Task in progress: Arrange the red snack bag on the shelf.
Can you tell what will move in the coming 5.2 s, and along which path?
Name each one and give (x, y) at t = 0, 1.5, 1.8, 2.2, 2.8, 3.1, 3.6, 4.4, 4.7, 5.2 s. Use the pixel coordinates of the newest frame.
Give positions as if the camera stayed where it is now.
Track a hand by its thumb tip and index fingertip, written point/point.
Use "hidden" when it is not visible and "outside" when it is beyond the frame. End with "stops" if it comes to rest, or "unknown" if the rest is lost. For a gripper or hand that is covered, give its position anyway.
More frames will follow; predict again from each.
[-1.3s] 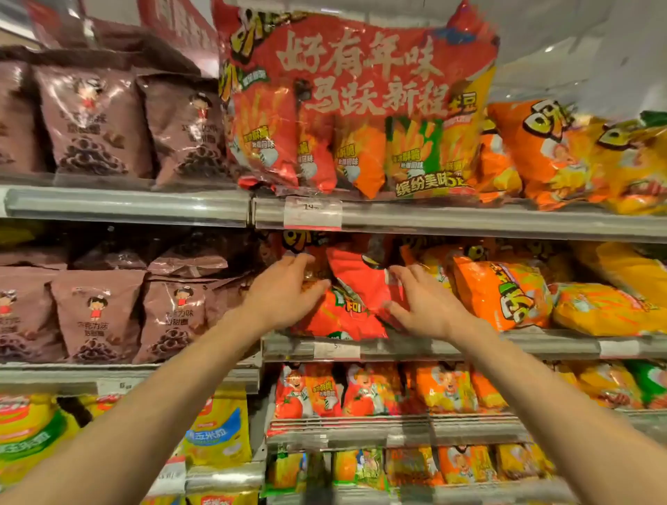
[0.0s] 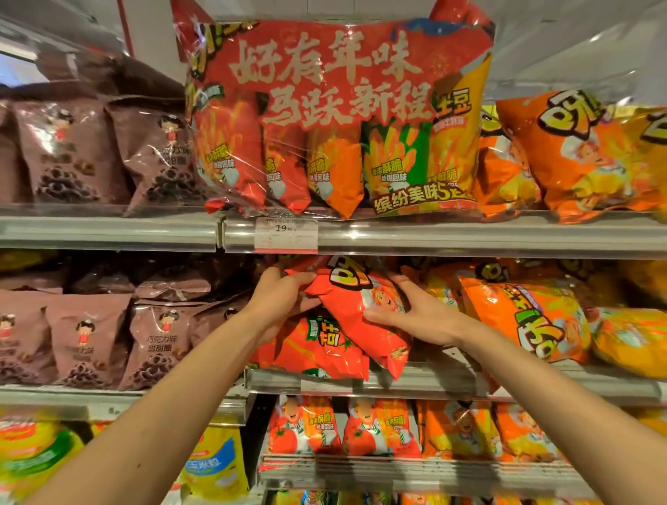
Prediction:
red snack bag: (311, 346) (271, 324) (267, 318) (277, 320) (267, 319) (280, 306) (284, 308) (278, 307) (278, 307) (291, 306)
red snack bag: (360, 307) (373, 304) (368, 305) (367, 308) (369, 310) (369, 310) (369, 310) (379, 307) stops
left hand: (312, 278)/(307, 268) (281, 301)/(238, 297) (279, 286)/(237, 298) (266, 289)/(257, 297) (257, 290)/(241, 276) (261, 280)/(243, 267) (268, 302)/(249, 282) (365, 314)/(355, 283) (329, 309)/(333, 284) (306, 314)/(287, 283)
right hand: (366, 313)/(384, 275) (373, 287)/(412, 277) (359, 293)/(410, 289) (356, 309)/(405, 298) (278, 314)/(313, 288) (291, 302)/(322, 282) (303, 304)/(323, 281) (398, 314)/(414, 305) (405, 319)/(420, 304) (347, 322)/(382, 287)

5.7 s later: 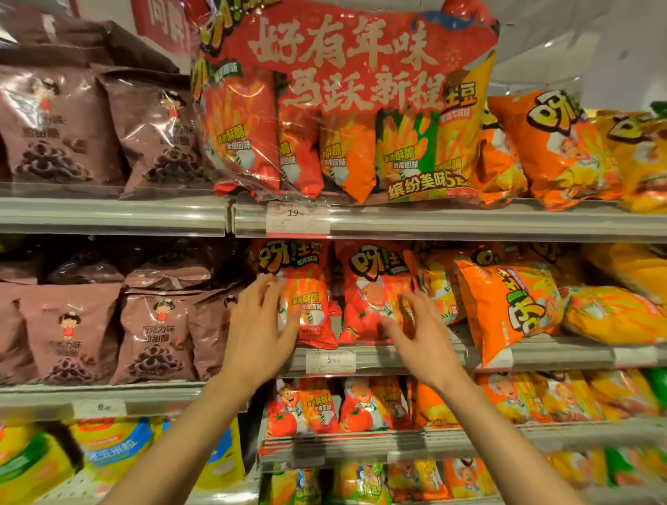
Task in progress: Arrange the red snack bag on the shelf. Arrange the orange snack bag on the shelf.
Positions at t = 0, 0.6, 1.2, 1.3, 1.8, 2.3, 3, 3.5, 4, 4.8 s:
orange snack bag: (510, 304) (510, 304) (510, 304) (510, 304) (506, 303) (493, 293) (477, 326) (528, 351) (563, 342) (577, 339)
orange snack bag: (439, 286) (439, 286) (439, 286) (439, 286) (439, 286) (439, 286) (439, 286) (439, 286) (460, 285) (466, 301)
left hand: (298, 310)/(284, 282) (362, 446)/(365, 436) (495, 363)/(487, 356) (488, 349)/(486, 338) (519, 298)/(463, 279) (492, 293)/(455, 265) (472, 317)/(449, 289) (521, 326)/(499, 294) (487, 292)/(458, 255) (506, 271)/(454, 266)
right hand: (383, 315)/(402, 287) (488, 475)/(483, 454) (596, 384)/(586, 369) (594, 371)/(583, 354) (563, 324)/(556, 301) (563, 308)/(558, 290) (561, 298)/(538, 284) (577, 341)/(550, 327) (615, 327)/(598, 321) (634, 315)/(614, 324)

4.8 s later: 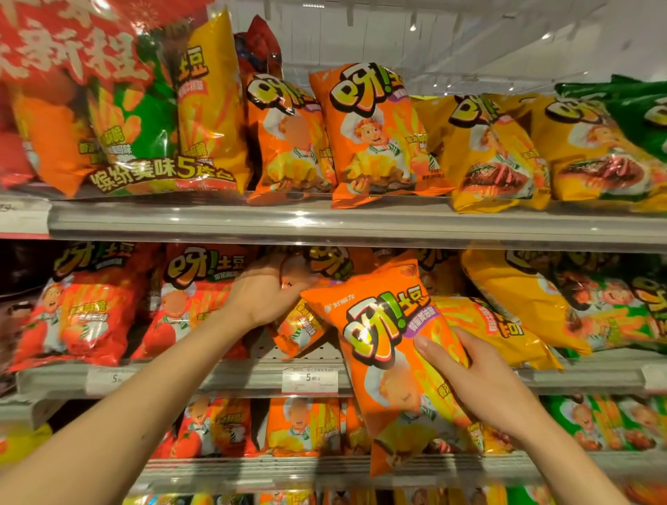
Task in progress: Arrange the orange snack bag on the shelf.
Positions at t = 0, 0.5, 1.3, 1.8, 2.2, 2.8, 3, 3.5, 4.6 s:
orange snack bag: (396, 362) (403, 347) (380, 344) (307, 327) (335, 313) (364, 312) (372, 307) (386, 301) (377, 294)
orange snack bag: (298, 312) (294, 300) stops
left hand: (320, 279)/(291, 271) (289, 279)/(242, 273) (277, 310)/(278, 303) (299, 339)/(267, 279) (322, 319)/(294, 265) (359, 312)/(329, 262) (368, 302)/(333, 262) (381, 291)/(355, 272) (373, 395)/(374, 400)
right hand: (420, 338)/(418, 347) (435, 330)/(425, 337) (408, 326)/(402, 336) (328, 301)/(326, 324) (397, 326)/(414, 281) (429, 341)/(425, 300) (448, 329)/(446, 292) (444, 330)/(441, 295) (481, 410)/(488, 393)

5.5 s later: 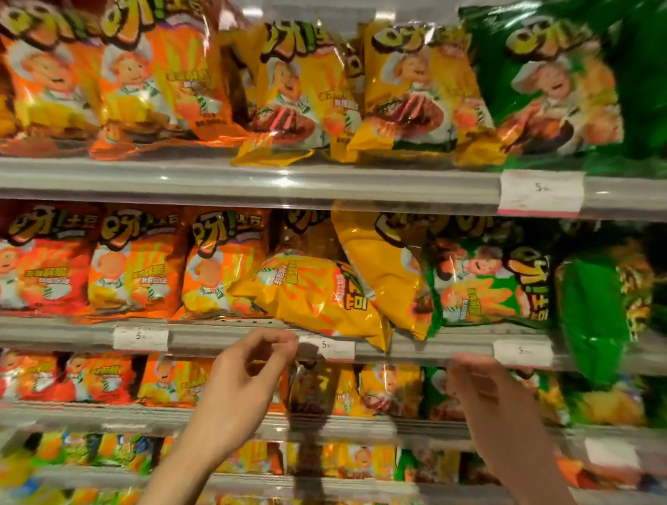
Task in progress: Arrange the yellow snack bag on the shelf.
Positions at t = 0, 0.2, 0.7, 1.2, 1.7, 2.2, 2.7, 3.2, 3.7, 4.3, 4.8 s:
yellow snack bag: (315, 296) (315, 296) (320, 299) (320, 297) (293, 288) (296, 305) (292, 291) (308, 268) (311, 270) (289, 257) (289, 257)
yellow snack bag: (384, 264) (384, 264) (380, 256) (399, 263) (406, 263) (385, 259) (390, 262) (392, 261) (389, 262) (373, 279) (373, 280)
left hand: (292, 343)/(299, 344) (293, 305)/(297, 301) (315, 270)/(312, 251) (347, 276)/(337, 252) (298, 252)/(254, 241) (304, 267)/(270, 256) (285, 256)/(258, 226) (300, 247)/(265, 232) (297, 257)/(272, 234) (364, 264)/(335, 251) (356, 267)/(338, 247)
right hand: (450, 367)/(448, 364) (451, 336)/(450, 322) (362, 282)/(407, 241) (384, 278)/(426, 241) (388, 273)/(430, 241) (371, 286)/(409, 249) (376, 287)/(415, 250) (375, 284)/(416, 250) (373, 291)/(408, 253) (366, 303)/(388, 256) (366, 306)/(406, 245)

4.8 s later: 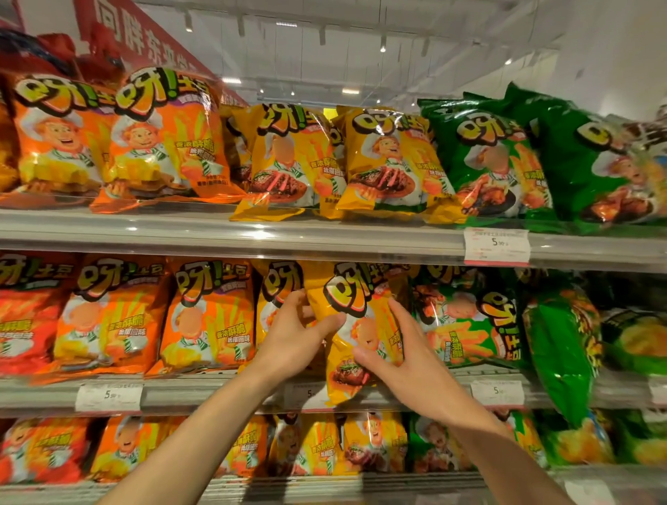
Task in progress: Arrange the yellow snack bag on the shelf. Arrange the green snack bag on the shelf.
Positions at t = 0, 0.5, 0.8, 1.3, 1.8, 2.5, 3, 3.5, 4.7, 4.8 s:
yellow snack bag: (279, 302) (297, 314) stops
yellow snack bag: (357, 325) (375, 315) stops
green snack bag: (469, 326) (469, 326) (469, 326) (469, 326) (469, 326) (469, 326) (469, 326) (469, 326) (511, 312) (511, 311)
left hand: (343, 313)/(326, 294) (304, 318)/(292, 292) (303, 327)/(288, 290) (296, 330)/(282, 297) (336, 409)/(333, 397) (534, 444)/(527, 434) (582, 387)/(573, 373) (578, 357)/(569, 328) (530, 286)/(471, 262) (518, 277)/(457, 262)
right hand: (356, 350)/(388, 291) (352, 328)/(408, 295) (356, 331)/(393, 291) (357, 336)/(389, 295) (420, 448)/(422, 417) (616, 486)/(597, 462) outside (601, 378)/(580, 284) (615, 366)/(597, 299) (614, 366)/(596, 299)

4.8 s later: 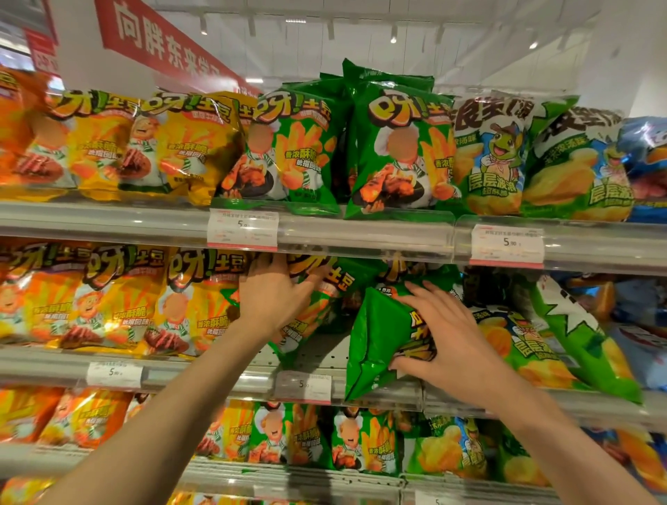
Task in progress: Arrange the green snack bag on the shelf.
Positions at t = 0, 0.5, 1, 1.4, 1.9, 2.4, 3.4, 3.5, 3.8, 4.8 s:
green snack bag: (307, 300) (299, 307) (291, 309) (243, 287) (243, 287) (243, 287) (287, 307) stops
green snack bag: (389, 337) (385, 336) (378, 336) (343, 308) (295, 303) (279, 329) (392, 320) (390, 314) stops
left hand: (324, 266)/(285, 249) (312, 282)/(279, 287) (293, 300)/(255, 276) (287, 336)/(301, 328) (268, 344)/(273, 316) (244, 365)/(258, 345) (317, 315)/(309, 288) (307, 313)/(293, 289) (311, 321)/(294, 291) (315, 379)/(315, 355)
right hand: (386, 363)/(393, 290) (381, 363)/(391, 293) (375, 357)/(385, 294) (341, 322)/(359, 277) (302, 346)/(322, 280) (279, 363)/(296, 294) (392, 299)/(426, 278) (392, 291)/(422, 284) (379, 309)/(425, 277) (387, 421)/(393, 382)

